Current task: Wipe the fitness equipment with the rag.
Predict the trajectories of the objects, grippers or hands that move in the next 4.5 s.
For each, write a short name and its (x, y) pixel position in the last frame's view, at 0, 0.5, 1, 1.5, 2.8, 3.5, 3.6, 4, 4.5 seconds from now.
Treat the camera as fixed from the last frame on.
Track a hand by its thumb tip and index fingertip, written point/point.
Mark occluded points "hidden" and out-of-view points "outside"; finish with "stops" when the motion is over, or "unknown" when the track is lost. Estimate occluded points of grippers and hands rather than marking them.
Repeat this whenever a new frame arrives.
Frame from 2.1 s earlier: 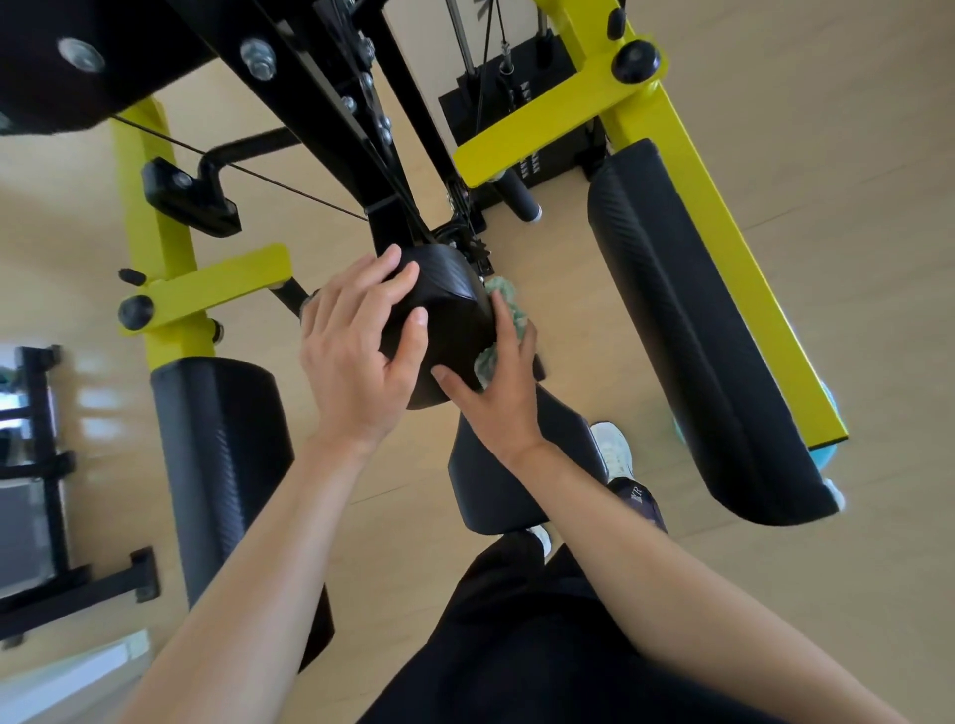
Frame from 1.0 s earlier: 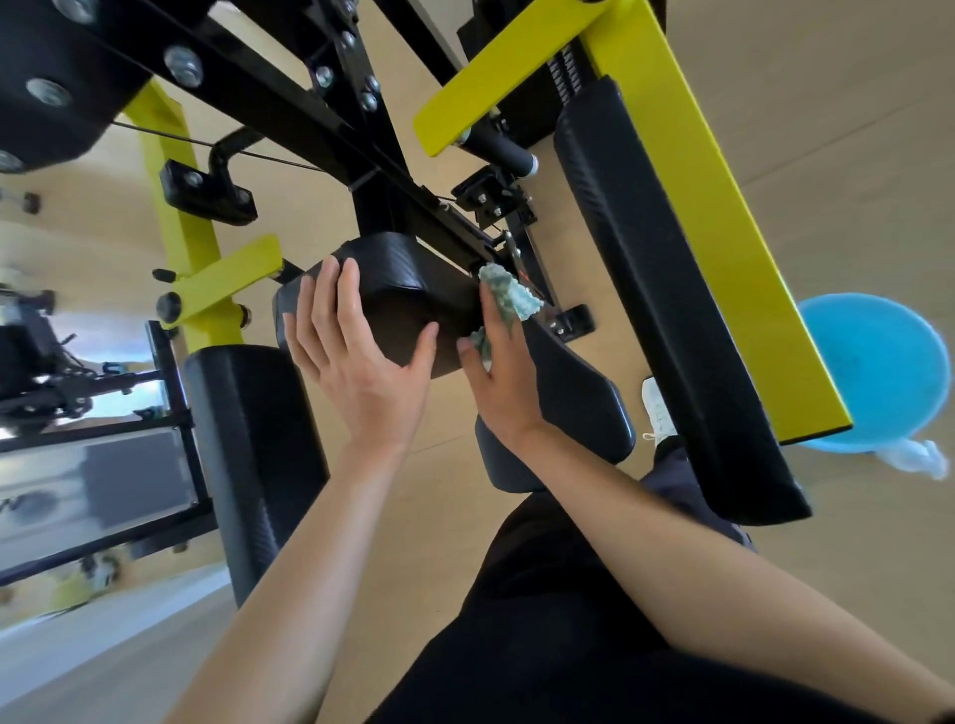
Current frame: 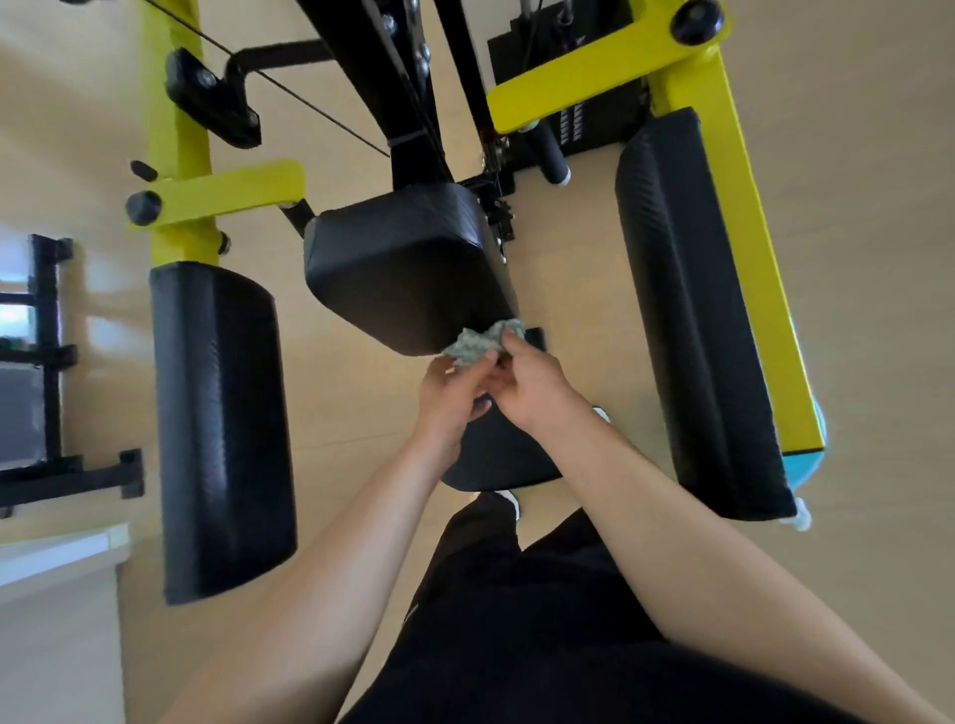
green and white zigzag rag: (480, 342) (473, 328) (489, 347) (458, 310) (381, 290) (428, 358) (423, 356) (343, 328) (288, 309)
left hand: (492, 352)/(478, 355) (451, 329)/(442, 337) (470, 351)/(479, 349) (422, 313)/(429, 312) (340, 289)/(335, 293) unknown
right hand: (499, 335)/(484, 340) (498, 318)/(498, 315) (502, 341)/(507, 339) (485, 296)/(495, 294) (402, 288)/(418, 280) (444, 349)/(464, 347) (436, 353)/(447, 354) (370, 321)/(371, 327) (306, 309)/(307, 312)

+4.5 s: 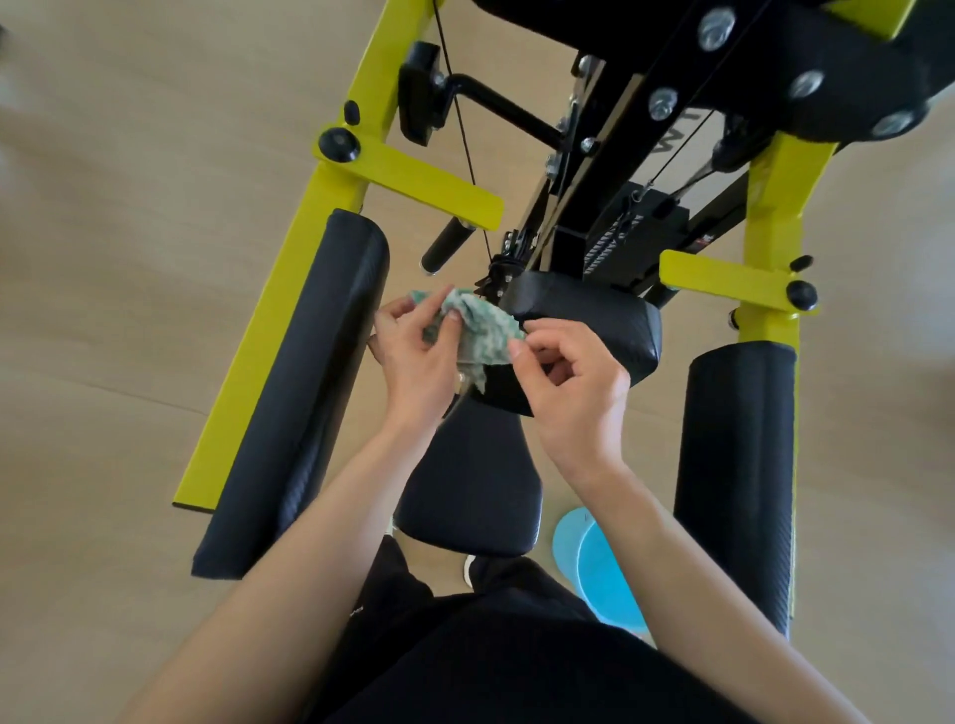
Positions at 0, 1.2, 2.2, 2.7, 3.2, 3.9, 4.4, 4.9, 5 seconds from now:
green and white zigzag rag: (477, 328) (484, 459) (471, 476) (478, 488) (462, 498) (500, 483) (492, 403) (491, 456) (490, 481)
left hand: (455, 310)/(455, 284) (467, 475)/(458, 473) (455, 501)/(456, 467) (461, 516)/(461, 486) (442, 531)/(439, 495) (489, 512)/(488, 478) (489, 417)/(485, 387) (477, 480)/(476, 448) (474, 507)/(474, 473)
right hand: (520, 345)/(522, 349) (526, 488)/(522, 475) (470, 500)/(477, 470) (480, 517)/(487, 488) (457, 535)/(467, 500) (498, 518)/(518, 487) (494, 415)/(508, 388) (488, 487)/(504, 457) (486, 517)/(504, 484)

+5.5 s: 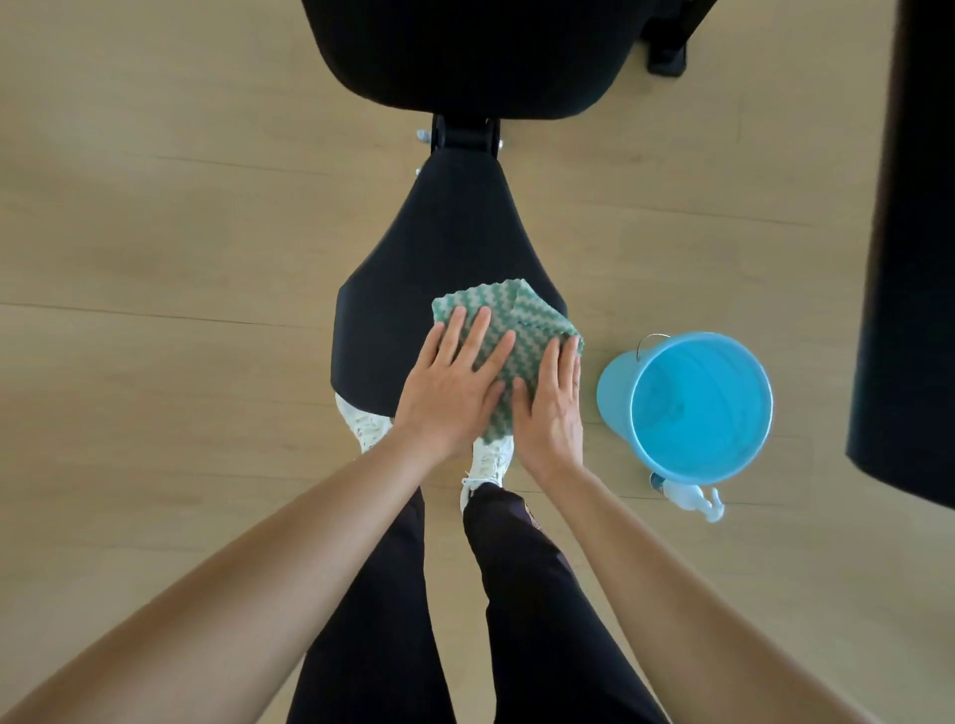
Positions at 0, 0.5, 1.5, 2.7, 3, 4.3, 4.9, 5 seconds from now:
green and white zigzag rag: (510, 337) (535, 300) (484, 385) (366, 368) (368, 318) (483, 192) (519, 332) (503, 344)
left hand: (502, 376)/(502, 329) (563, 277)/(544, 273) (448, 445)/(465, 391) (341, 384)/(359, 378) (339, 286)/(357, 314) (497, 188)/(502, 160) (519, 367)/(523, 320) (496, 381)/(491, 332)
right hand: (521, 377)/(559, 337) (553, 314)/(537, 310) (509, 410)/(518, 402) (388, 407)/(378, 367) (371, 336)/(379, 278) (499, 218)/(507, 183) (522, 405)/(554, 354) (510, 415)/(527, 367)

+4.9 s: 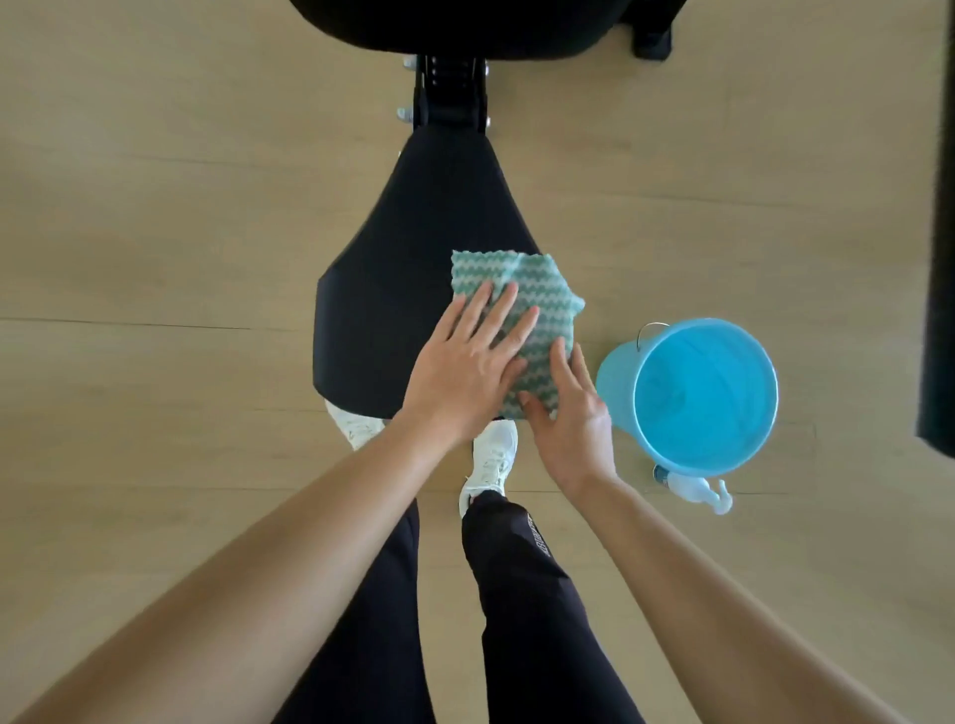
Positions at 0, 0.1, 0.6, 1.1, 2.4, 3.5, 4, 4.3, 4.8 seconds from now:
green and white zigzag rag: (518, 318) (502, 332) (431, 240) (379, 323) (510, 445) hidden outside outside outside
left hand: (520, 355)/(522, 305) (496, 372)/(487, 319) (413, 257)/(392, 204) (378, 383)/(346, 340) (476, 447)/(490, 445) unknown
right hand: (525, 398)/(556, 341) (512, 409)/(528, 356) (423, 271)/(423, 218) (399, 405)/(394, 352) (521, 473)/(501, 441) unknown

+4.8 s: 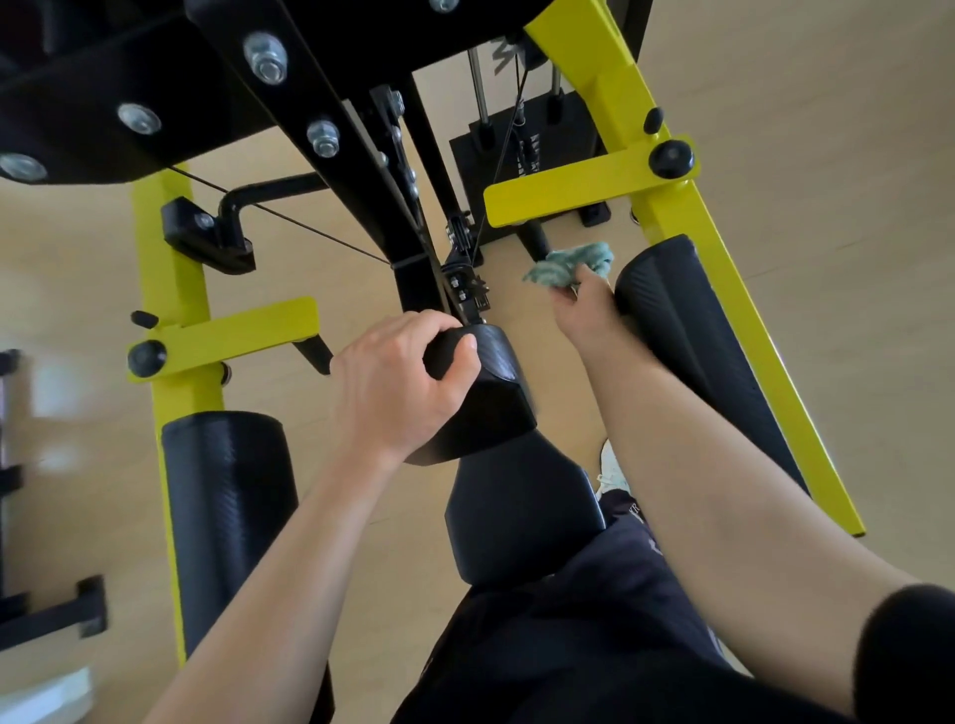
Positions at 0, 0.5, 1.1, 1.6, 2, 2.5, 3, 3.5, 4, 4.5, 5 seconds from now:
green and white zigzag rag: (569, 266) (554, 235) (552, 250) (537, 208) (542, 229) (528, 231) (549, 220) (537, 232) (543, 231) (561, 267) (318, 296)
short yellow swivel lever with black grip: (583, 182) (583, 182) (585, 183) (597, 155) (592, 158) (589, 165) (588, 167) (586, 167) (584, 171) (560, 166) (560, 166)
left hand: (462, 331)/(456, 332) (465, 327)/(462, 334) (519, 218)/(524, 180) (510, 153)/(526, 127) (512, 162)/(523, 138) (507, 176)/(520, 148) (506, 198)/(515, 167) (498, 193)/(513, 172) (494, 205)/(516, 172) (517, 238)/(522, 201) (321, 294)/(310, 286)
right hand: (567, 271)/(560, 266) (546, 247)/(531, 236) (551, 246)/(542, 236) (538, 208)/(545, 194) (546, 225)/(544, 222) (535, 240)/(523, 241) (536, 236)/(533, 229) (516, 260)/(537, 228) (517, 253)/(532, 244) (540, 294)/(549, 264) (330, 331)/(302, 260)

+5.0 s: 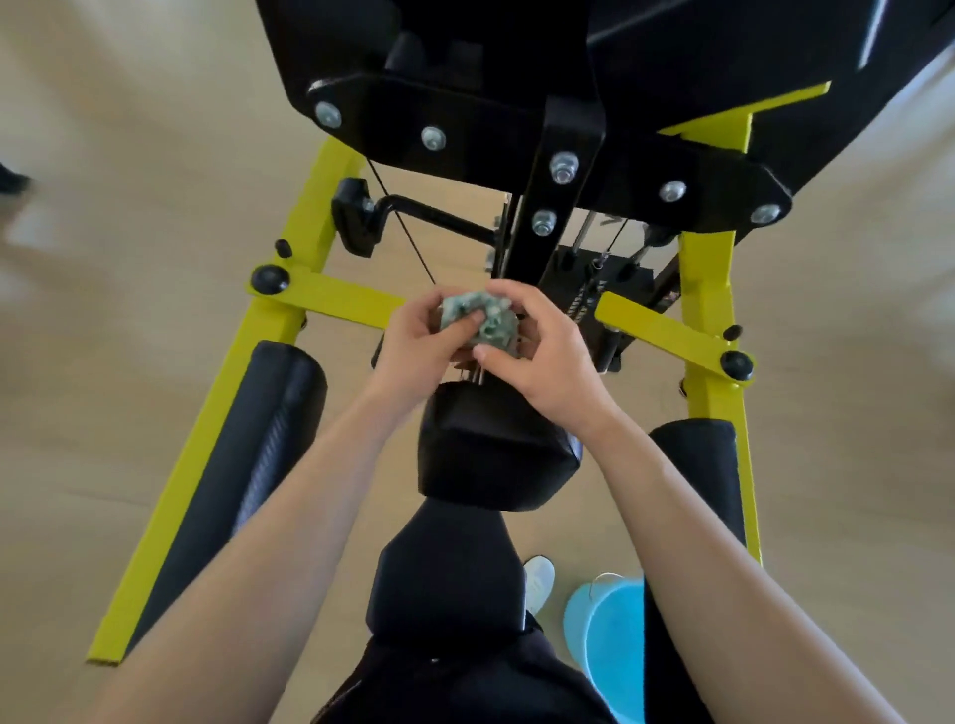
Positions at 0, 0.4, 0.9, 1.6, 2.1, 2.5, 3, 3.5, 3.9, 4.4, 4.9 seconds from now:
green and white zigzag rag: (480, 319) (368, 369) (381, 358) (379, 357) (390, 351) (404, 337) (381, 349) (391, 347) (388, 348) (403, 334) (410, 324)
left hand: (478, 318)/(479, 310) (374, 374)/(361, 358) (387, 364)/(373, 351) (398, 360)/(377, 342) (414, 354)/(387, 329) (419, 338)/(397, 324) (396, 354)/(388, 346) (378, 335)/(382, 329) (370, 342)/(394, 336) (388, 318)/(391, 310) (399, 303)/(398, 297)
right hand: (477, 349)/(488, 289) (416, 328)/(404, 293) (397, 329)/(380, 284) (398, 327)/(381, 283) (399, 327)/(383, 283) (400, 323)/(384, 279) (400, 322)/(383, 280) (401, 323)/(384, 280) (402, 324)/(386, 280) (403, 314)/(385, 272) (404, 306)/(381, 264)

